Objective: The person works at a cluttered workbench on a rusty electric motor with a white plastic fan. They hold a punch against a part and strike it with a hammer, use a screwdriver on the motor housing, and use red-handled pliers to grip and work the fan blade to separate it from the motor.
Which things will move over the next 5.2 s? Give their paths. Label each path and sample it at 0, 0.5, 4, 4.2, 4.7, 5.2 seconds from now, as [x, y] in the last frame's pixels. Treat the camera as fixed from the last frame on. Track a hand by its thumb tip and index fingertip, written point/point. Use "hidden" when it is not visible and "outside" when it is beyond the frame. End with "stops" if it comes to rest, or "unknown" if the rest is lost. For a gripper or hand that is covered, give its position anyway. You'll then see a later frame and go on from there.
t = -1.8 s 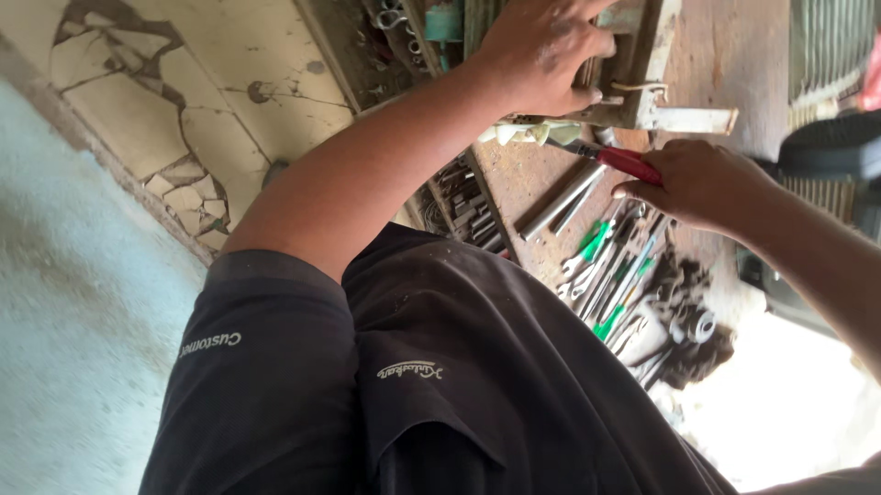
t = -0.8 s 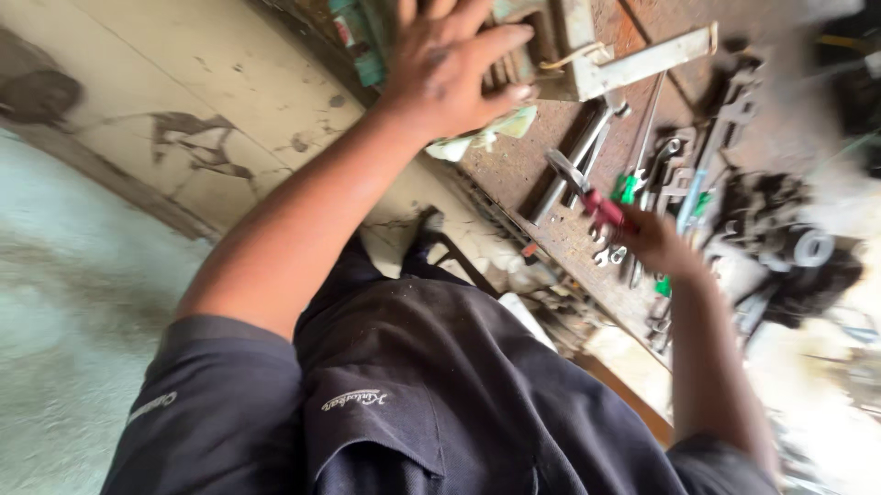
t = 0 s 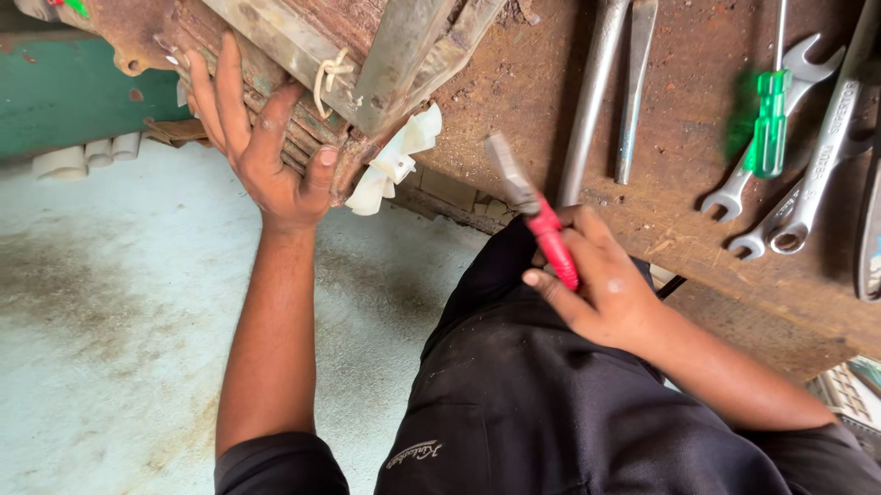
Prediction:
red-handled pliers: [538, 216] [520, 183] [513, 185] [580, 186] [482, 208] [412, 159]
left hand: [331, 150]/[310, 88] [354, 130]/[323, 67] [373, 110]/[327, 68] [374, 102]/[335, 49] [397, 120]/[397, 60] [353, 127]/[341, 72]
right hand: [533, 279]/[546, 253] [513, 252]/[531, 220] [536, 256]/[538, 218] [565, 265]/[566, 214] [454, 228]/[469, 206] [410, 199]/[403, 162]

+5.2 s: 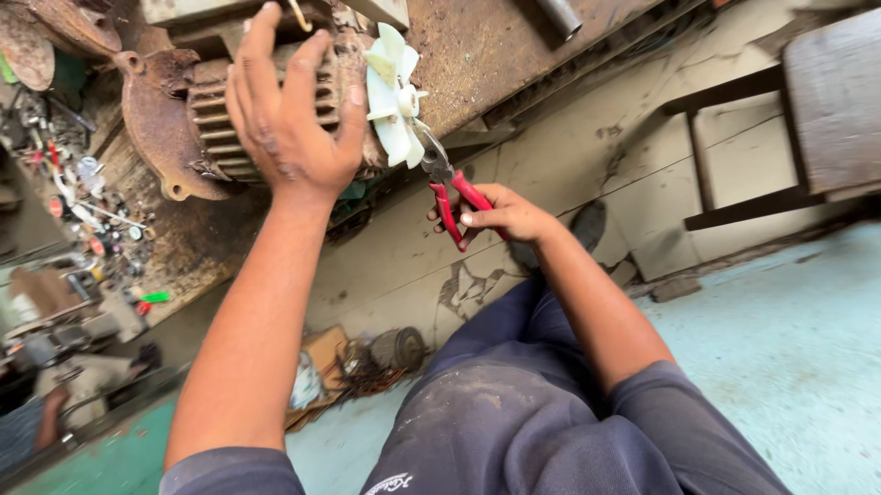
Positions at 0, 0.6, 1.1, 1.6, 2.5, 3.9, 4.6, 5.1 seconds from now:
red-handled pliers: [443, 184] [432, 183] [429, 167] [424, 178] [418, 179] [424, 177] [431, 169] [432, 166]
left hand: [355, 86]/[321, 39] [356, 95]/[320, 39] [378, 91]/[317, 37] [373, 92]/[319, 48] [369, 96]/[317, 49] [377, 79]/[311, 33] stops
right hand: [465, 219]/[440, 202] [441, 209]/[407, 205] [421, 202]/[418, 184] [422, 226]/[410, 209] [414, 219]/[410, 194] [431, 226]/[400, 202] [456, 217]/[406, 194] [453, 217]/[409, 190]

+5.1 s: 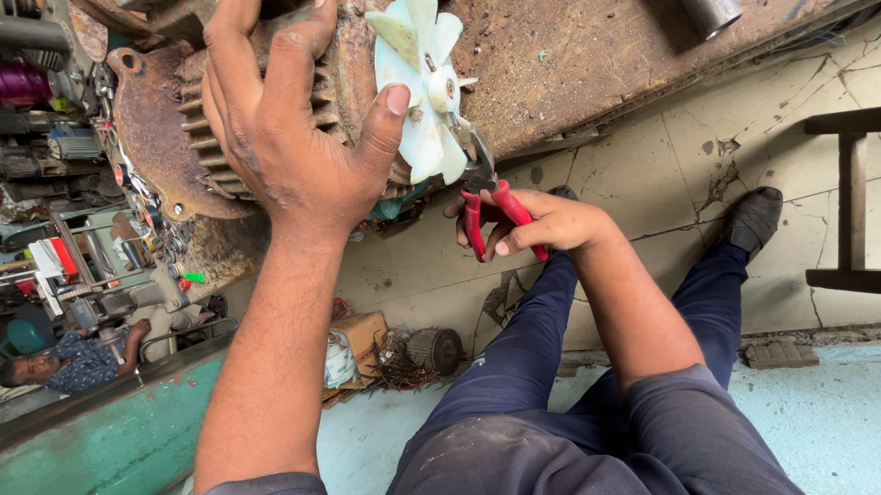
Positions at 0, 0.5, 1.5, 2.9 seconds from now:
left hand: [410, 94]/[331, 31] [407, 97]/[329, 23] [392, 72]/[332, 10] [392, 77]/[325, 11]
right hand: [501, 256]/[454, 213] [487, 241]/[467, 229] [481, 247]/[462, 215] [490, 260]/[463, 232]

